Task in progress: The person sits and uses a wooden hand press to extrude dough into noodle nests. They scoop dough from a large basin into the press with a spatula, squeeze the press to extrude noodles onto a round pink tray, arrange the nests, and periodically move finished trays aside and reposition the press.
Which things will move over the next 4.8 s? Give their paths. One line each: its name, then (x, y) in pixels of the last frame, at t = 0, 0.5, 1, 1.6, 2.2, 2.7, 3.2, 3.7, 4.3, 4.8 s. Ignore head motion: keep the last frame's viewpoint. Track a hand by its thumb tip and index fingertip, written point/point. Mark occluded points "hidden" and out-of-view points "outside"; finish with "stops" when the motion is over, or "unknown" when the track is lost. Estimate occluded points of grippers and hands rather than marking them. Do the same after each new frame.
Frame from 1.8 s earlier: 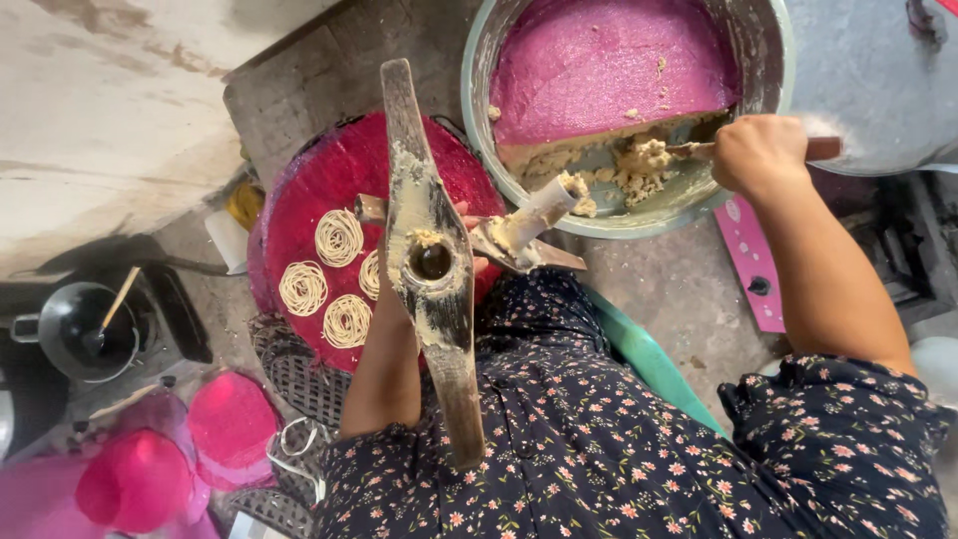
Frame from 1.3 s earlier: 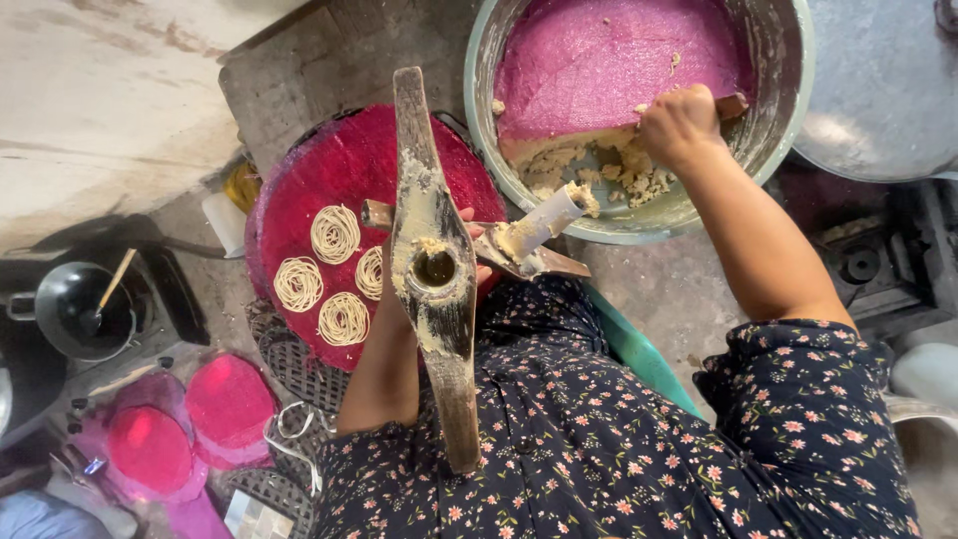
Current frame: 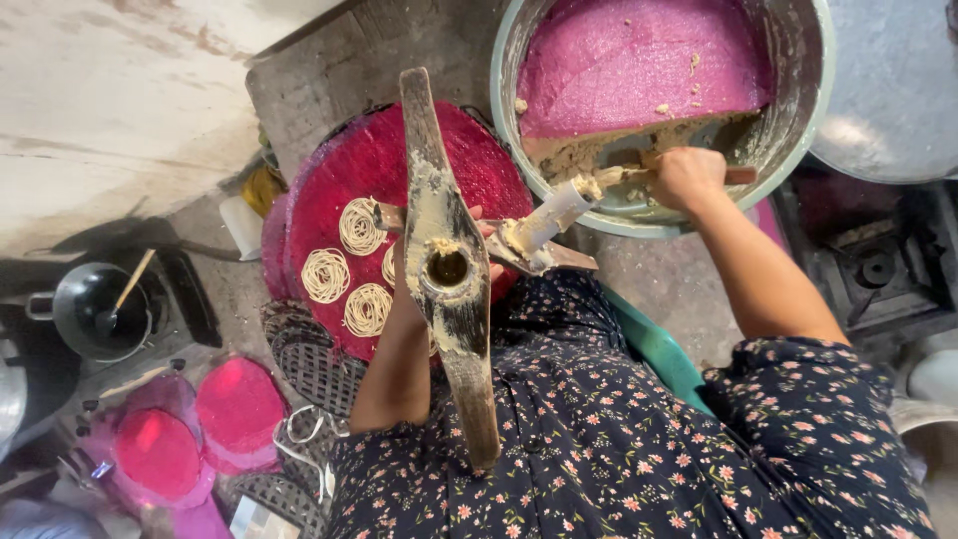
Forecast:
wooden noodle press half with barrel: (446, 268) (448, 268) (494, 215) (611, 133) (585, 102) (597, 108) (603, 95) (587, 95) (596, 86) (579, 81)
wooden noodle press half with white plunger: (518, 244) (519, 248) (544, 235) (582, 175) (583, 158) (592, 172) (601, 165) (637, 118) (590, 163) (636, 130)
wooden spatula: (674, 175) (655, 185) (744, 165) (757, 46) (795, 42) (720, 47) outside outside (738, 25) (644, 108)
left hand: (453, 237)/(459, 206) (498, 271)/(472, 210) (513, 232)/(488, 186) (587, 147)/(580, 123) (575, 104)/(565, 85) (574, 108)/(570, 94) (597, 110)/(582, 94) (573, 105)/(565, 87) (564, 101)/(566, 74) (582, 80)/(576, 61)
right hand: (656, 179)/(667, 177) (622, 192)/(631, 188) (775, 192)/(768, 177) (711, 82)/(698, 69) (786, 64)/(807, 17) (653, 78)/(672, 64) (732, 26)/(755, 1) outside (672, 73)/(682, 47) (675, 121)/(686, 113)

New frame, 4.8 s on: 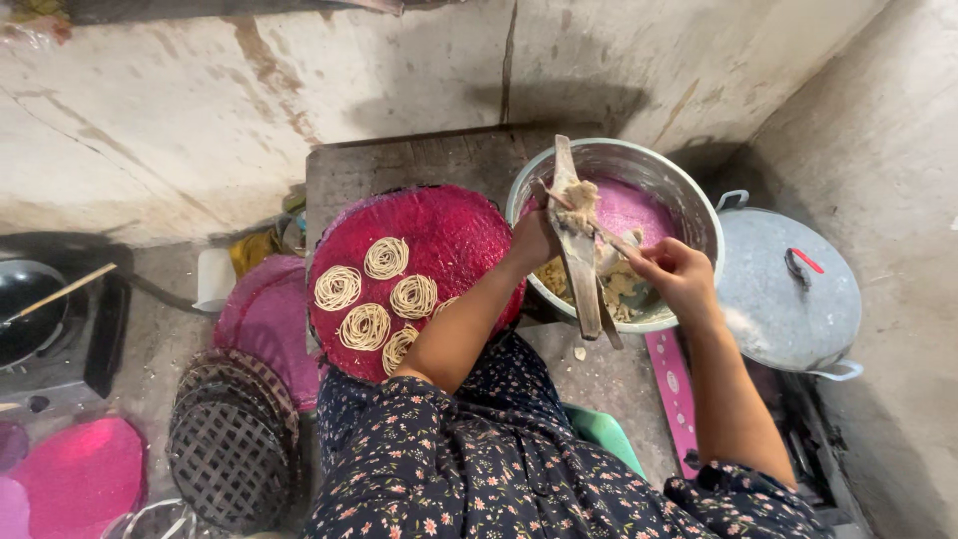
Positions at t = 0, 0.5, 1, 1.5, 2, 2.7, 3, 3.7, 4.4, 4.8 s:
wooden noodle press half with barrel: (573, 229) (572, 229) (574, 236) (464, 219) (410, 318) (370, 387) (330, 407) (278, 445) (203, 392) (160, 363)
wooden noodle press half with white plunger: (606, 269) (599, 259) (578, 280) (554, 275) (513, 299) (374, 361) (361, 388) (207, 460) (235, 449) (238, 436)
wooden spatula: (621, 244) (651, 253) (651, 264) (644, 302) (603, 311) stops
left hand: (576, 228)/(573, 217) (563, 211)/(562, 207) (565, 225)/(557, 217) (507, 240)/(512, 210) (437, 347)/(435, 285) (423, 395)/(411, 330) (370, 409)/(355, 348) (244, 424)/(235, 375) (264, 403)/(262, 358) (263, 397)/(263, 354)
right hand: (637, 261)/(643, 260) (638, 255)/(656, 255) (633, 262)/(652, 260) (660, 285)/(648, 261) (530, 326)/(503, 271) (409, 451)/(393, 383) (467, 361)/(466, 270) (520, 351)/(516, 355) (526, 310)/(528, 317) (501, 380)/(497, 382)

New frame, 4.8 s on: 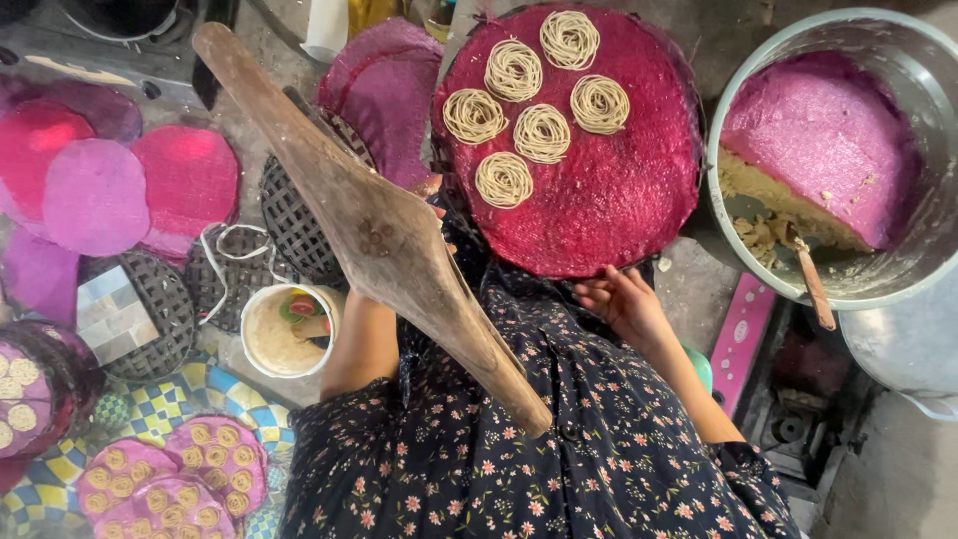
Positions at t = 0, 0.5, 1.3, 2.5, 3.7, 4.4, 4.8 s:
wooden noodle press half with barrel: (322, 127) (553, 172) (621, 191) (600, 193) (630, 179) (627, 159) (622, 150)
wooden noodle press half with white plunger: (380, 237) (626, 164) (693, 175) (676, 204) (695, 219) (681, 142) (680, 141)
left hand: (418, 210)/(416, 156) (569, 212)/(556, 170) (579, 1)/(641, 3) (495, 14)/(537, 49) (594, 208)/(566, 217) outside outside
right hand: (617, 272)/(609, 272) (723, 308)/(648, 246) (752, 269)/(669, 231) (736, 313)/(703, 271) (698, 326)/(691, 288) (713, 225)/(683, 227) (717, 235)/(707, 225)

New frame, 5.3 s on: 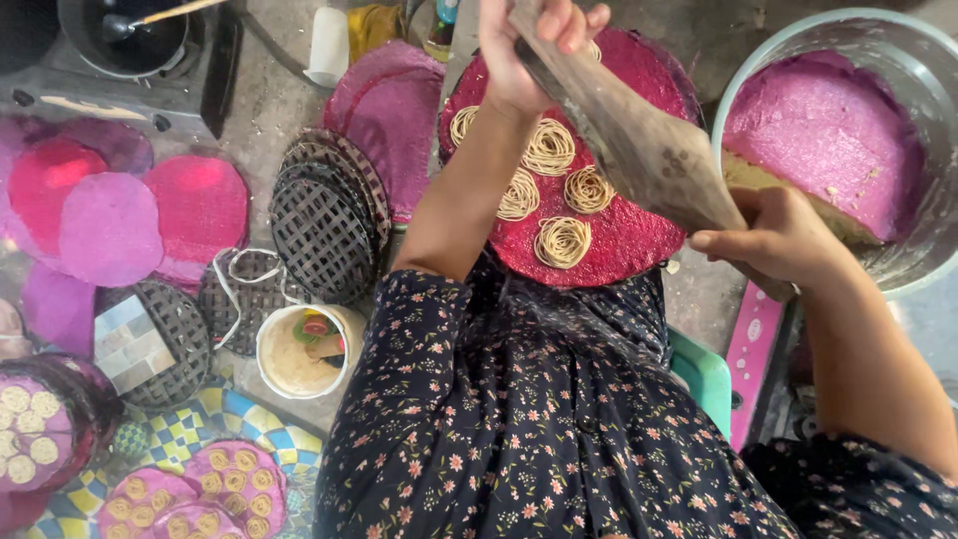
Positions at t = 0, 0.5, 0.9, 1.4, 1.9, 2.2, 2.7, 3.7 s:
wooden noodle press half with barrel: (599, 150) (611, 202) (608, 184) (663, 186) (632, 197) (641, 194) (634, 200) hidden
wooden noodle press half with white plunger: (659, 154) (655, 196) (655, 185) (711, 181) (672, 195) (690, 202) (673, 203) (653, 224)
left hand: outside/(544, 12) (548, 32)/(634, 58) (600, 170)/(609, 168) (603, 49)/(618, 14) (576, 20)/(591, 58) (602, 30)/(596, 58) (565, 19)/(573, 61) (627, 198)/(641, 200)
right hand: (702, 247)/(707, 214) (695, 285)/(693, 253) (688, 271)/(692, 237) (732, 268)/(711, 255) (708, 256)/(692, 283) (734, 271)/(718, 265) (719, 279)/(723, 245) (693, 299)/(690, 279)

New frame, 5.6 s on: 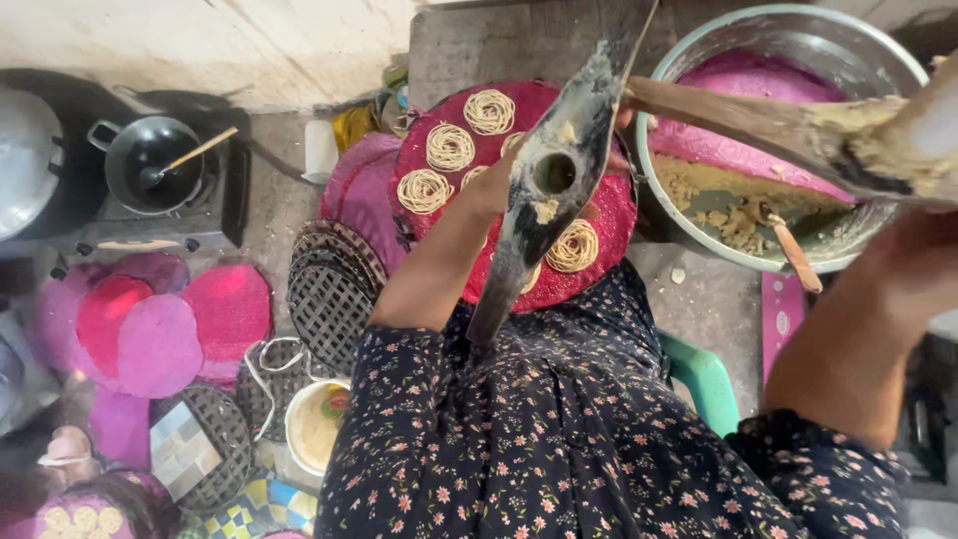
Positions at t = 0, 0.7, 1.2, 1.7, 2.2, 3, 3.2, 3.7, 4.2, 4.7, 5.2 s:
wooden noodle press half with barrel: (554, 174) (530, 161) (548, 207) (569, 203) (549, 204) (548, 200) (555, 199) (634, 181) (743, 178) (708, 154) (726, 162)
wooden noodle press half with white plunger: (861, 142) (675, 188) (660, 235) (672, 232) (660, 233) (655, 231) (654, 231) (673, 237) (694, 235) (701, 224) (690, 222)
wooden spatula: (789, 247) (790, 233) (866, 242) (805, 262) (730, 200) (766, 250) (745, 251) (853, 232) outside outside outside
left hand: (589, 185)/(615, 131) (593, 189)/(595, 143) (600, 241)/(612, 197) (615, 237)/(629, 194) (598, 237)/(608, 195) (595, 228)/(605, 189) (600, 230)/(611, 190) (651, 206)/(658, 165) (726, 181)/(734, 157) (700, 152)/(697, 141) (700, 160)/(701, 148)
right hand: (870, 181)/outside (798, 251)/(795, 254) (852, 234)/(850, 243) (777, 264)/(788, 270) (703, 204)/(714, 213) (716, 241)/(726, 241) (698, 242)/(707, 244) (858, 254)/(856, 242) outside/(957, 124) outside (927, 105)/(948, 101)

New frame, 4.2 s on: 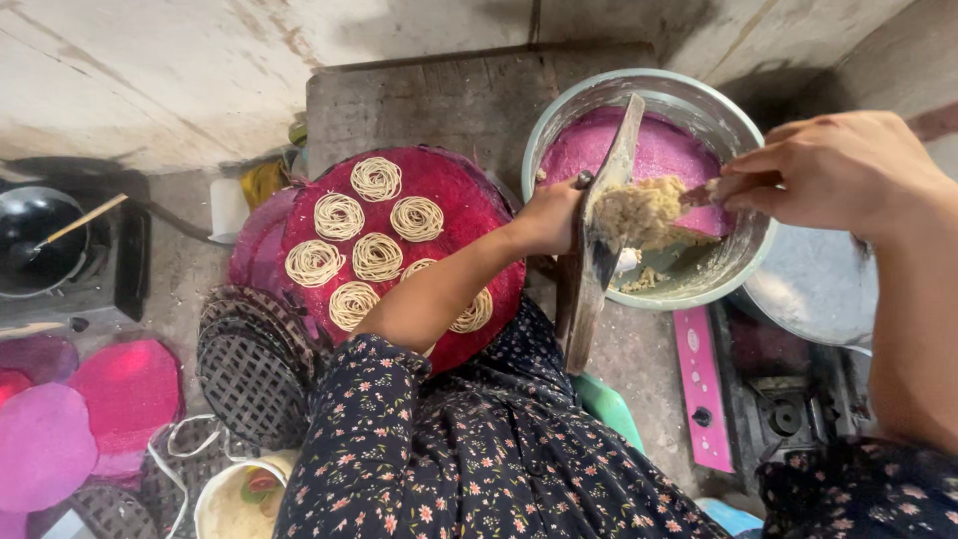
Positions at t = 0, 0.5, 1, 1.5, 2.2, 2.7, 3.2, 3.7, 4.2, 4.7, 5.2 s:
wooden noodle press half with barrel: (602, 225) (576, 203) (591, 209) (579, 193) (583, 193) (597, 211) (598, 187) (596, 190) (551, 170) (458, 165) (472, 284)
wooden noodle press half with white plunger: (570, 277) (580, 264) (570, 264) (572, 258) (570, 259) (572, 272) (615, 250) (583, 261) (575, 259) (585, 268) (609, 288)
wooden spatula: (778, 172) (769, 149) (765, 152) (771, 143) (781, 145) (721, 169) (679, 205) (682, 216) (678, 234) hidden hidden
left hand: (588, 229)/(592, 207) (569, 202)/(567, 192) (569, 209)/(570, 198) (568, 196)/(563, 181) (570, 198)/(567, 183) (580, 214)/(573, 202) (591, 180)/(584, 163) (582, 194)/(579, 186) (559, 174)/(561, 162) (508, 200)/(516, 160) (491, 315)/(492, 247)
right hand: (741, 205)/(735, 181) (733, 158)/(746, 152) (700, 173)/(712, 170) (737, 142)/(773, 138) (715, 152)/(746, 148) (642, 197)/(661, 192) (677, 208)/(696, 207) (673, 220)/(687, 222) (678, 249)/(690, 248) (640, 269)/(580, 252) (602, 346)/(637, 214)

